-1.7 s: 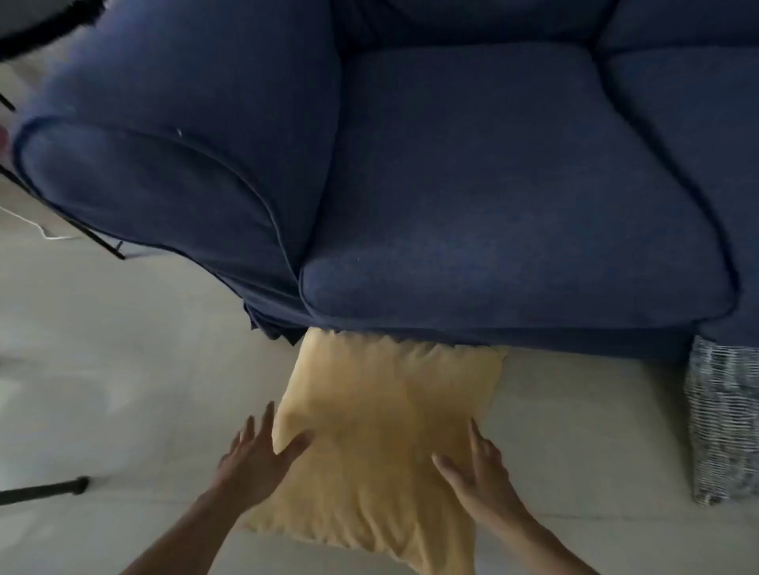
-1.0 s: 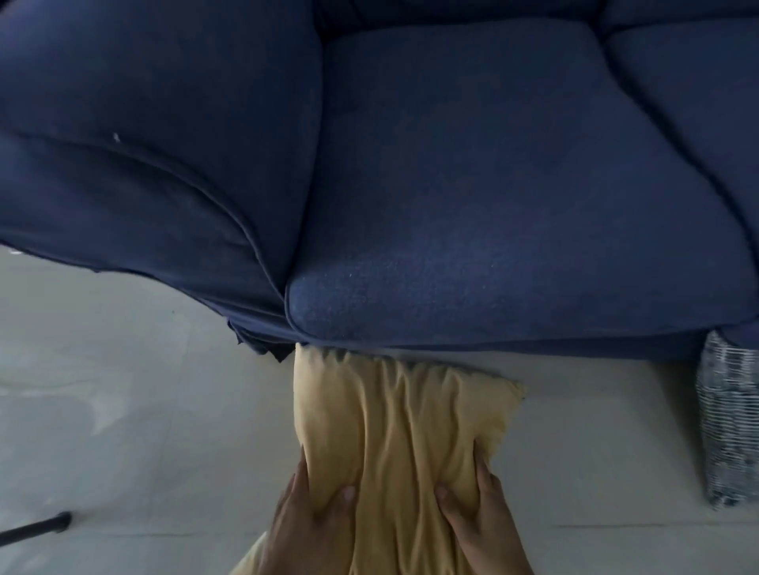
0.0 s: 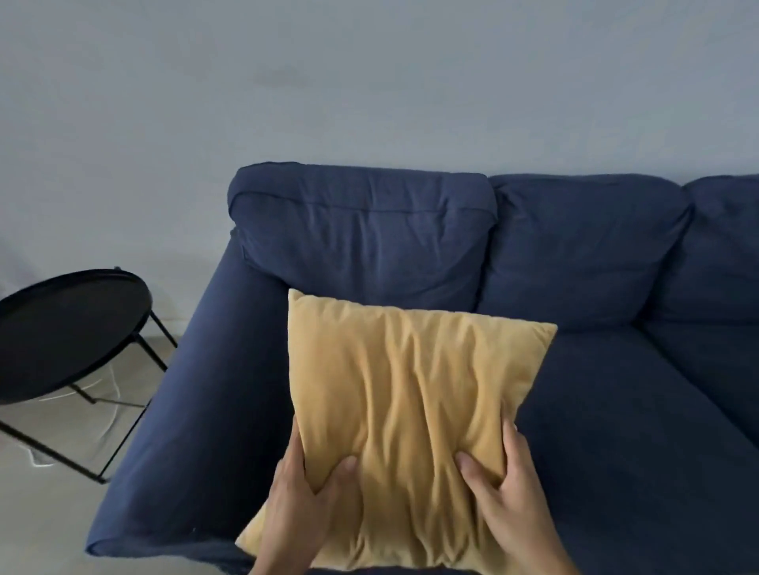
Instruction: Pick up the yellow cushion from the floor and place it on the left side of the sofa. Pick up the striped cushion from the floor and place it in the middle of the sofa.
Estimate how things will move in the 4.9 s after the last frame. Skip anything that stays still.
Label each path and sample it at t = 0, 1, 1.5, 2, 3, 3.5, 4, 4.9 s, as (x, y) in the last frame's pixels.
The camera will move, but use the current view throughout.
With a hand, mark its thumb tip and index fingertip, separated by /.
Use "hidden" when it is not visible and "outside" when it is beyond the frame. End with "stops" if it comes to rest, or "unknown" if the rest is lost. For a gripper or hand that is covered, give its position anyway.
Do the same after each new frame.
yellow cushion: hidden (387, 324) (367, 320) stops
black and white striped cushion: outside outside outside outside outside outside outside (564, 315)

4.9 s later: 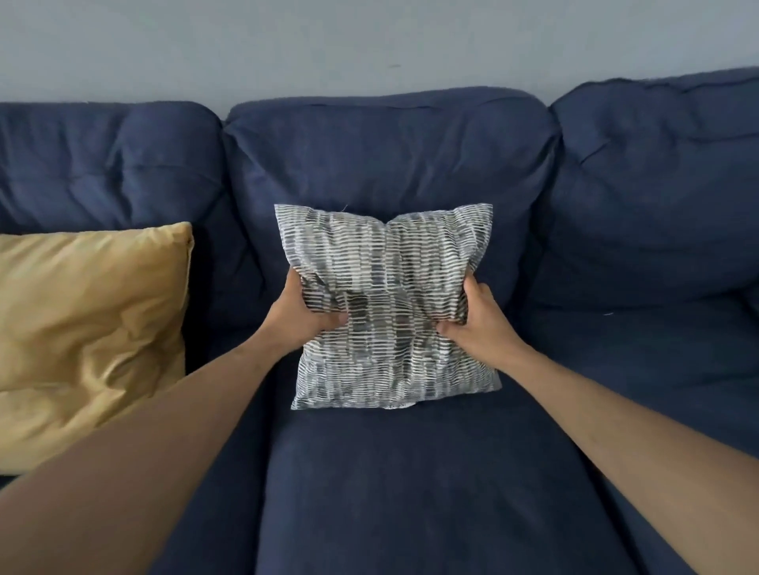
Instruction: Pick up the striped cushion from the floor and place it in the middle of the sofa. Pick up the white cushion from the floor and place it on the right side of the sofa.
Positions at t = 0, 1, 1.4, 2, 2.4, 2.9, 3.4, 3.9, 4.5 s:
black and white striped cushion: (389, 311) (368, 310) stops
white cushion: outside outside outside outside outside outside outside outside (725, 301)
left hand: (350, 321)/(316, 267) (569, 416)/(496, 353) outside/(741, 548) outside outside unknown
right hand: (436, 324)/(455, 260) (725, 420)/(731, 356) outside outside outside outside outside outside outside

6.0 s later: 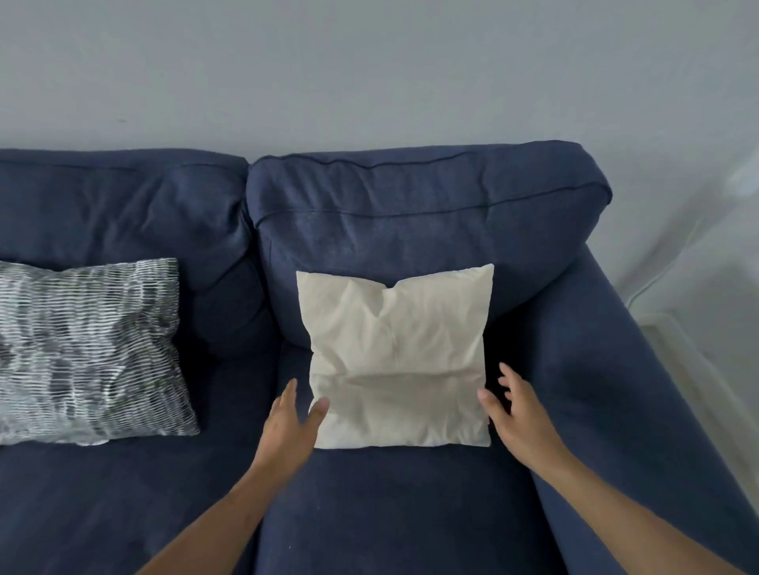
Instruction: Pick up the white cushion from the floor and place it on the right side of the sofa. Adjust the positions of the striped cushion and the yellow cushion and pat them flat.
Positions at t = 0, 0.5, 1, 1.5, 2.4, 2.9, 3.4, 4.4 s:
white cushion: (397, 362) (397, 362) (397, 362) (397, 362) (400, 357) (415, 360) stops
left hand: (325, 394)/(290, 375) (387, 337)/(365, 298) (402, 382)/(388, 340) (384, 407)/(357, 361) (332, 312)/(330, 320) (281, 364)/(284, 390) (64, 402)/(60, 397) outside/(23, 332)
right hand: (481, 389)/(501, 359) (408, 334)/(417, 294) (405, 379)/(419, 338) (419, 403)/(432, 362) (466, 305)/(466, 313) (502, 346)/(501, 353) (301, 353)/(307, 350) (109, 307)/(136, 309)

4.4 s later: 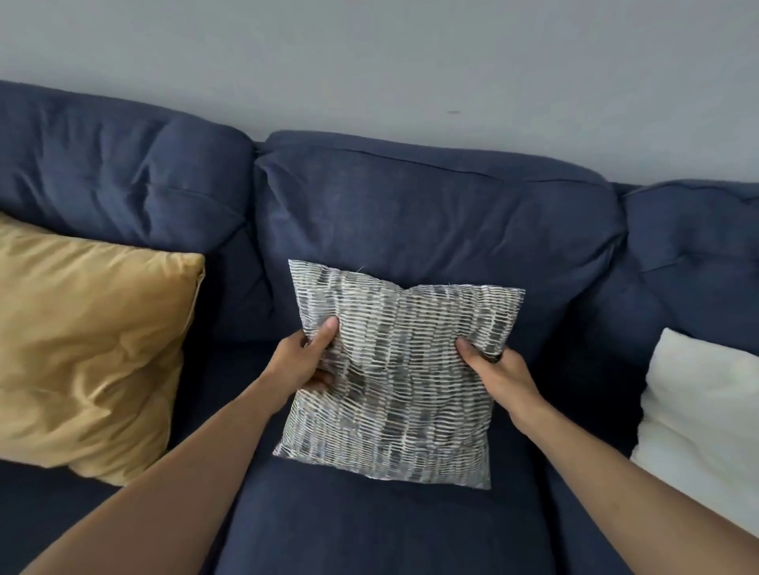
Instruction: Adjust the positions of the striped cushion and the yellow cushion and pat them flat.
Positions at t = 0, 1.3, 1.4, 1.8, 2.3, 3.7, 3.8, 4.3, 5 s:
yellow cushion: (71, 350) (71, 350) (71, 350) (71, 350) (71, 350) (71, 350) (71, 350) (79, 351) (21, 354)
black and white striped cushion: (397, 377) (399, 374) (399, 374) (399, 374) (401, 374) (425, 379) stops
left hand: (338, 319)/(331, 343) (397, 346)/(384, 299) (375, 337)/(356, 292) (368, 328)/(355, 285) (328, 354)/(332, 366) outside/(18, 377) outside outside outside
right hand: (457, 341)/(460, 339) (418, 354)/(437, 308) (438, 348)/(465, 303) (439, 336)/(452, 294) (470, 366)/(462, 373) (275, 388)/(269, 411) (231, 381)/(229, 403) (42, 322)/(155, 323) (57, 297)/(153, 291)

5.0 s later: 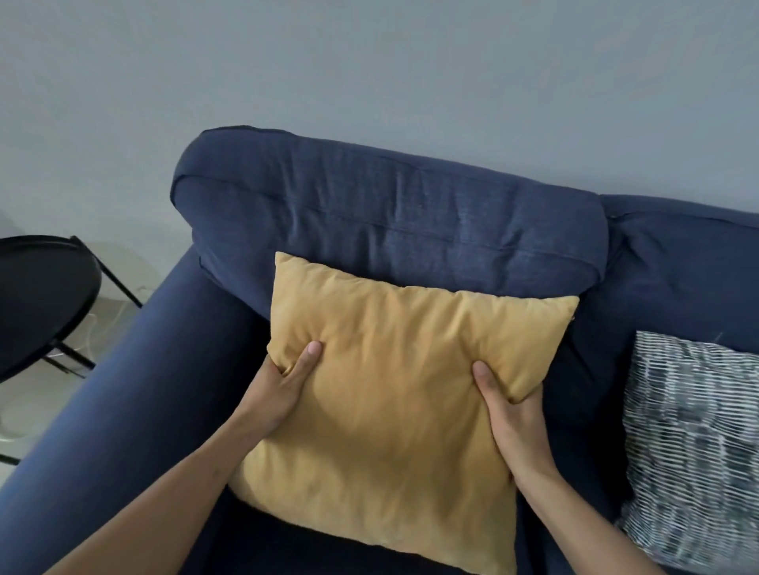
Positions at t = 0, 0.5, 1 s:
left hand: (316, 336)/(304, 336) (340, 348)/(309, 313) (334, 319)/(306, 284)
right hand: (480, 362)/(512, 351) (453, 389)/(481, 342) (474, 339)/(511, 298)

